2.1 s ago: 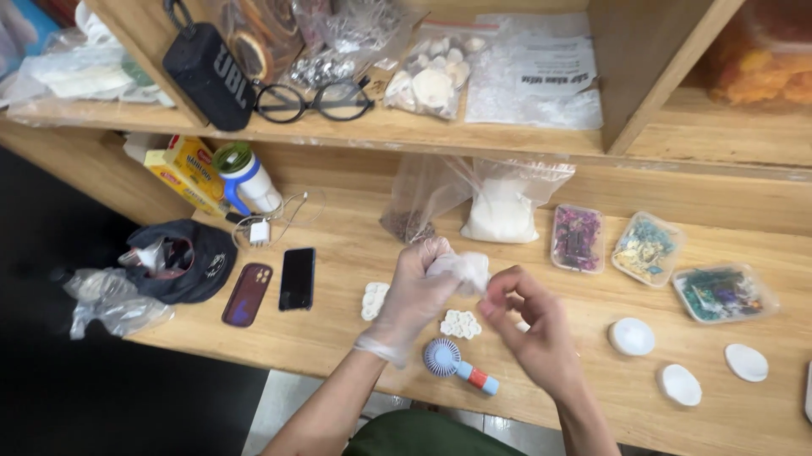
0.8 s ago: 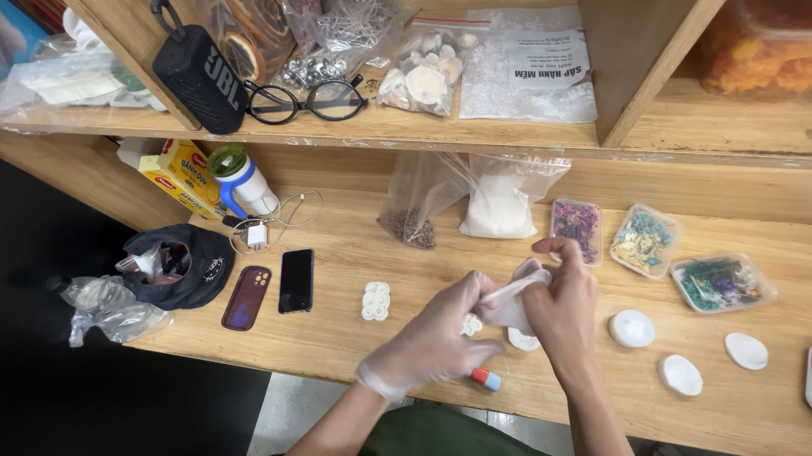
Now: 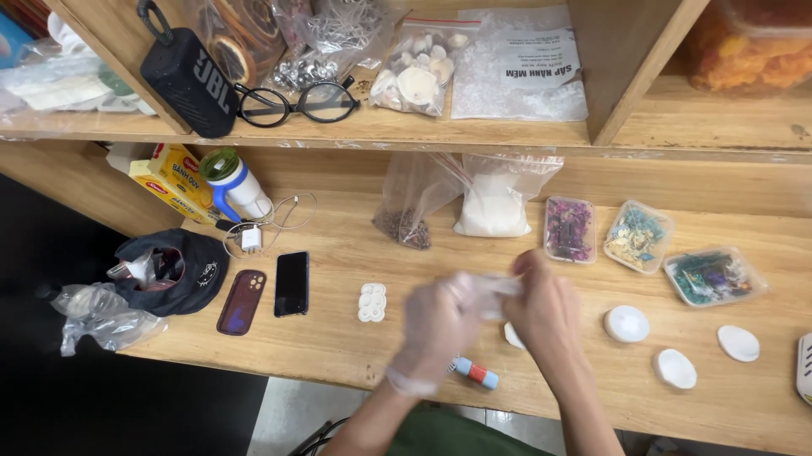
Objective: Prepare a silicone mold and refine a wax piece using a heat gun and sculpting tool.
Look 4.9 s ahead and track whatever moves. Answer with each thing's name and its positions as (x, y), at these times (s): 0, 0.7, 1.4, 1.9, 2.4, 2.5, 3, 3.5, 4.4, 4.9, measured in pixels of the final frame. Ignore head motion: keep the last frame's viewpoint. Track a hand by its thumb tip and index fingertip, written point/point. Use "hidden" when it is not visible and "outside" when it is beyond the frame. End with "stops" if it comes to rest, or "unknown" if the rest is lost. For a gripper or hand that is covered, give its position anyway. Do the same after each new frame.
left hand: (479, 290)/(475, 293) (446, 316)/(444, 306) (448, 304)/(428, 313) (441, 296)/(432, 249) (447, 288)/(452, 277) (435, 276)/(445, 271) (428, 220)/(452, 237) (445, 259)/(466, 249) (480, 282)/(486, 279) (393, 245)/(411, 273)
right hand: (493, 298)/(520, 277) (470, 317)/(491, 322) (482, 317)/(500, 316) unknown

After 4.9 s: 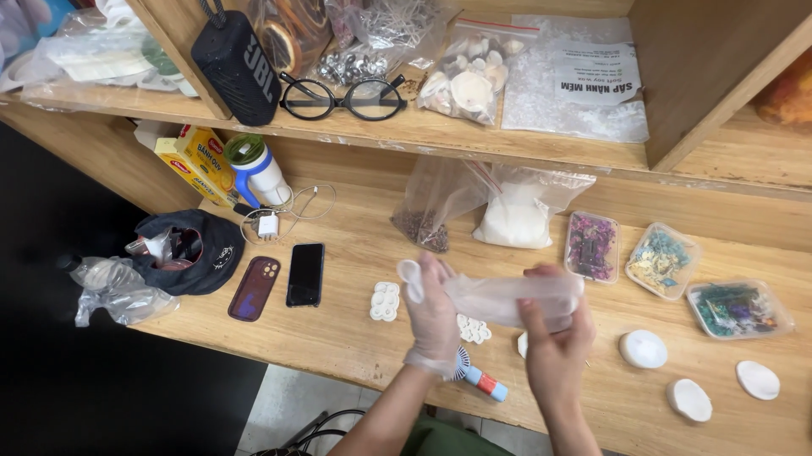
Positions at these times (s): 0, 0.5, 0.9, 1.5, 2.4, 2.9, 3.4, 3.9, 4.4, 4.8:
left hand: (426, 254)/(441, 284) (442, 259)/(457, 280) (452, 259)/(463, 260) (496, 309)/(503, 304) (513, 300)/(500, 307) (516, 333)/(509, 336) (516, 337)/(516, 322) (543, 353)/(535, 355) (529, 312)/(532, 306) (564, 347)/(561, 346)
right hand: (525, 295)/(539, 270) (474, 301)/(478, 301) (530, 270)/(527, 272) (508, 316)/(519, 304) (495, 349)/(501, 353) (520, 303)/(507, 295) (519, 311)/(495, 305) (589, 296)/(555, 274) (535, 291)/(516, 280) (562, 281)/(526, 273)

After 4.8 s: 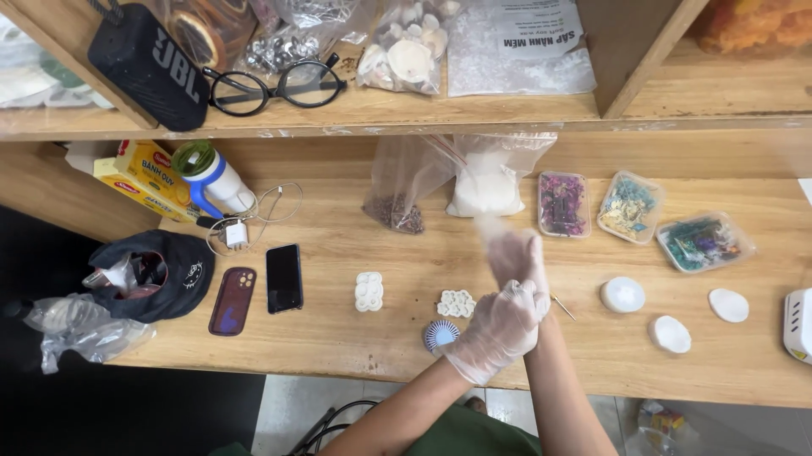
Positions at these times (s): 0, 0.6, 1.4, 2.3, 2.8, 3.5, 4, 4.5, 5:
round domed white silicone mold: (623, 294) (623, 294) (623, 294) (623, 294) (599, 296) (729, 317) (702, 318) (686, 316) (690, 294)
left hand: (537, 303)/(534, 302) (576, 328)/(572, 328) (578, 387)/(580, 385) (518, 415)/(513, 406) (570, 345)/(563, 347) (689, 309)/(662, 287) (664, 294)/(641, 288) (661, 286)/(654, 287) (650, 275)/(644, 272)
right hand: (531, 239)/(497, 236) (544, 228)/(528, 229) (555, 247)/(542, 250) (589, 306)/(592, 301) (584, 318)/(604, 283) (709, 321)/(686, 293) (685, 318)/(658, 295) (670, 331)/(641, 289) (700, 308)/(655, 274)

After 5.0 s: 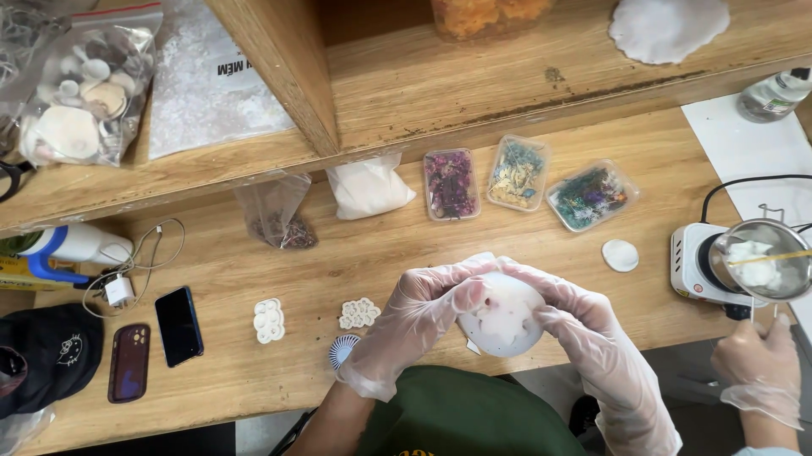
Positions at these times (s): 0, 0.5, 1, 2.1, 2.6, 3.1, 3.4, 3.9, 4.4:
round domed white silicone mold: (501, 314) (496, 313) (495, 329) (478, 296) (476, 269) (462, 274) stops
shallow white silicone mold: (572, 297) (572, 297) (572, 297) (572, 297) (572, 297) (572, 306) (586, 318) (596, 326) (710, 324)
left hand: (481, 287)/(496, 272) (489, 288)/(505, 273) (494, 356)/(516, 269) (488, 290)/(492, 267) (480, 271)/(476, 251) (561, 311)/(535, 282) (556, 315)/(548, 303) (566, 322)/(556, 310) (669, 316)/(656, 291)
right hand: (538, 313)/(506, 273) (534, 304)/(506, 274) (528, 302)/(518, 283) (513, 309)/(512, 267) (548, 414)/(574, 393) (787, 376)/(783, 353) outside outside outside

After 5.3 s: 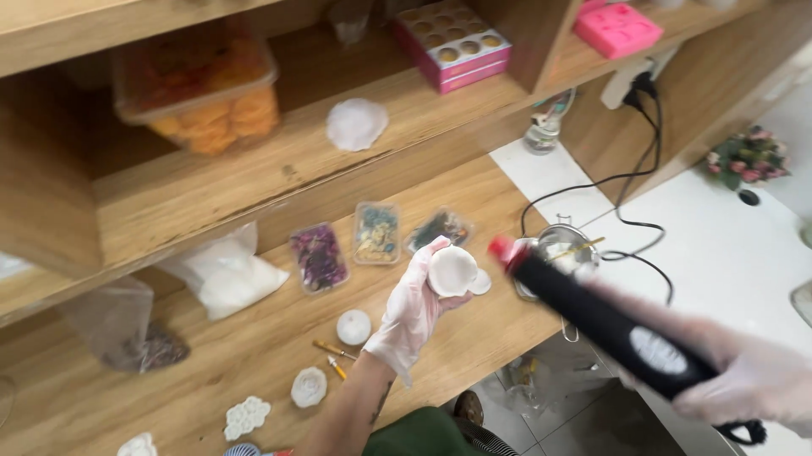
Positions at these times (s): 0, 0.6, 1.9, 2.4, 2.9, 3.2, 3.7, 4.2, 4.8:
shallow white silicone mold: (452, 271) (451, 269) (449, 265) (452, 265) (454, 266) (449, 261) (427, 257) (486, 267) (548, 259)
black heat gun with red nozzle: (609, 324) (575, 326) (570, 328) (559, 300) (568, 319) (574, 313) (683, 263) (732, 284) (647, 248)
left hand: (424, 250)/(446, 240) (429, 254)/(446, 239) (424, 252)/(444, 240) (430, 251)/(448, 238) (429, 249)/(448, 241) (422, 244)/(444, 237) (386, 246)/(416, 240) (412, 264)/(442, 255) (434, 293)/(450, 282)
right hand: (695, 402)/(602, 286) (633, 384)/(540, 294) (635, 373)/(544, 292) (607, 360)/(523, 273) (627, 368)/(532, 282) (621, 367)/(538, 281) (723, 311)/(669, 248) (720, 307)/(745, 269) (630, 282)/(655, 244)

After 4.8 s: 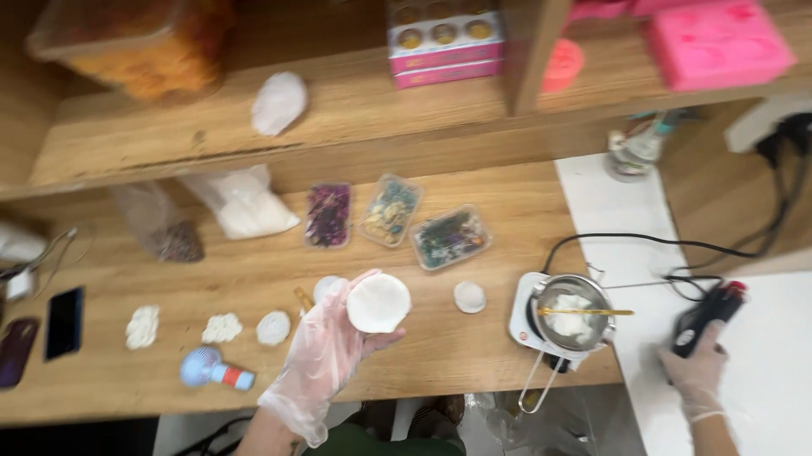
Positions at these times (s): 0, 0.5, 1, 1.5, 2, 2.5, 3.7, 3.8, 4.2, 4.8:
shallow white silicone mold: (378, 304) (344, 299) (237, 297) (216, 299) (218, 301) (230, 298) (169, 295) (161, 307) (151, 316) (184, 320)
black heat gun with red nozzle: (705, 319) (680, 311) stops
wooden-handled needle sculpting tool: (304, 300) (304, 300) (304, 300) (304, 300) (304, 300) (304, 300) hidden hidden hidden (225, 330)
left hand: (341, 283)/(375, 277) (304, 281)/(349, 256) (186, 298)/(247, 260) (151, 302)/(227, 263) (159, 306)/(228, 266) (173, 302)/(239, 265) (118, 276)/(182, 252) (106, 287)/(178, 263) (99, 290)/(174, 276) (140, 278)/(222, 285)
right hand: (662, 349)/(722, 318) (433, 307)/(436, 269) (266, 305)/(277, 279) (245, 304)/(262, 281) (250, 306)/(262, 294) (258, 302)/(269, 294) (318, 302)/(326, 293) (318, 287)/(327, 287) (319, 290)/(329, 289) (299, 325)/(297, 316)

